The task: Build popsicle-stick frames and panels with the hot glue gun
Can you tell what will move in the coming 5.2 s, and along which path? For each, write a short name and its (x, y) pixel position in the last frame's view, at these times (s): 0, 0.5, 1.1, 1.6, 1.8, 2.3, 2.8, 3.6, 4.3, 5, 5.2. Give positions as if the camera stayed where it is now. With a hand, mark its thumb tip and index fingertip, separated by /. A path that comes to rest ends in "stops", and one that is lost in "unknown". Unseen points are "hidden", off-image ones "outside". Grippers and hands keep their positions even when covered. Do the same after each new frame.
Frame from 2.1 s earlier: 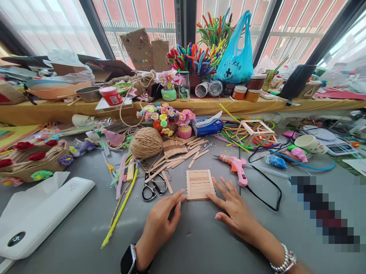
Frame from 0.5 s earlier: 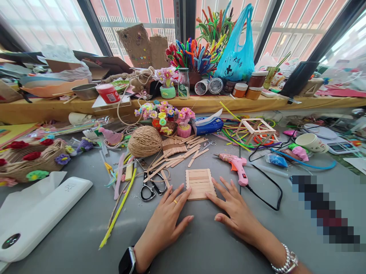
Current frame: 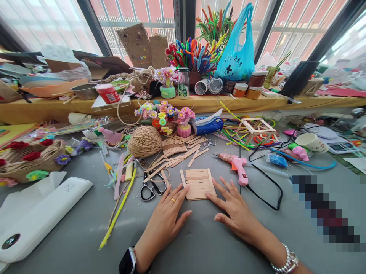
wooden popsicle stick: (184, 182) (179, 180) (179, 180) (179, 180) (179, 180) (179, 180) (177, 191) (178, 192) (176, 204) (181, 192) (183, 189)
wooden popsicle stick: (200, 198) (200, 198) (201, 198) (201, 206) stops
left hand: (188, 211)/(190, 188) (187, 215)/(200, 200) (190, 220)/(201, 201) (188, 220)/(199, 206) (187, 220)/(199, 207) (180, 206)/(184, 188) (174, 220)/(182, 199) (174, 213)/(183, 198) (173, 223)/(182, 206) (186, 196)/(193, 186) (187, 197)/(194, 186)

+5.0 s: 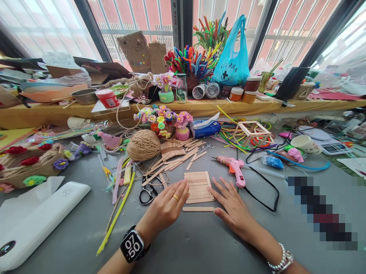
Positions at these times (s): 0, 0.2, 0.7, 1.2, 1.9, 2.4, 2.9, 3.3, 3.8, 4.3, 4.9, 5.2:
wooden popsicle stick: (180, 195) (182, 192) (185, 184) (187, 185) stops
left hand: (184, 199)/(191, 189) (186, 200)/(193, 189) (184, 200)/(192, 191) (185, 203)/(194, 191) (190, 201)/(194, 185) (188, 198)/(188, 175) (188, 200)/(192, 182) (187, 199)/(192, 184) stops

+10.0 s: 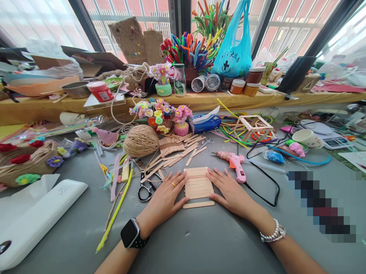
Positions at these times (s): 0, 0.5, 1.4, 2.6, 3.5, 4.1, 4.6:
wooden popsicle stick: (152, 173) (152, 173) (152, 173) (152, 173) (153, 171) (159, 172) (153, 160)

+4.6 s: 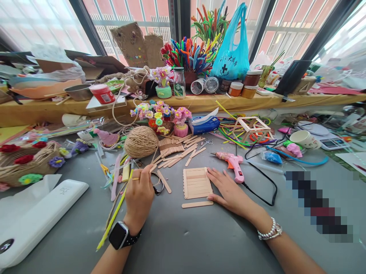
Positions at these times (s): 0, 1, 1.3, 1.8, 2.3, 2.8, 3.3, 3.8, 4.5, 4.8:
wooden popsicle stick: (153, 161) (198, 190) (198, 188) (197, 188) (197, 188) (199, 195) stops
left hand: (150, 174)/(152, 166) (187, 196)/(195, 186) (180, 194)/(189, 188) (181, 193)/(187, 187) (182, 194)/(186, 186) (186, 198)/(188, 194) stops

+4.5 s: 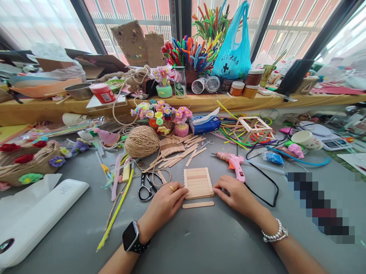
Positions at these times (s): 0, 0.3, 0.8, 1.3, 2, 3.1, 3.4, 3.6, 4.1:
left hand: (185, 196)/(189, 193) (186, 198)/(189, 194) (186, 199)/(190, 193) (186, 198)/(189, 194) (187, 198)/(189, 196) (191, 204)/(191, 179) (190, 204)/(191, 179) (190, 201)/(191, 179) (189, 170)/(197, 166)
right hand: (216, 189)/(216, 193) (216, 190)/(215, 194) (216, 190)/(215, 194) (214, 194)/(214, 193) (214, 194)/(214, 194) (209, 193)/(205, 173) unknown

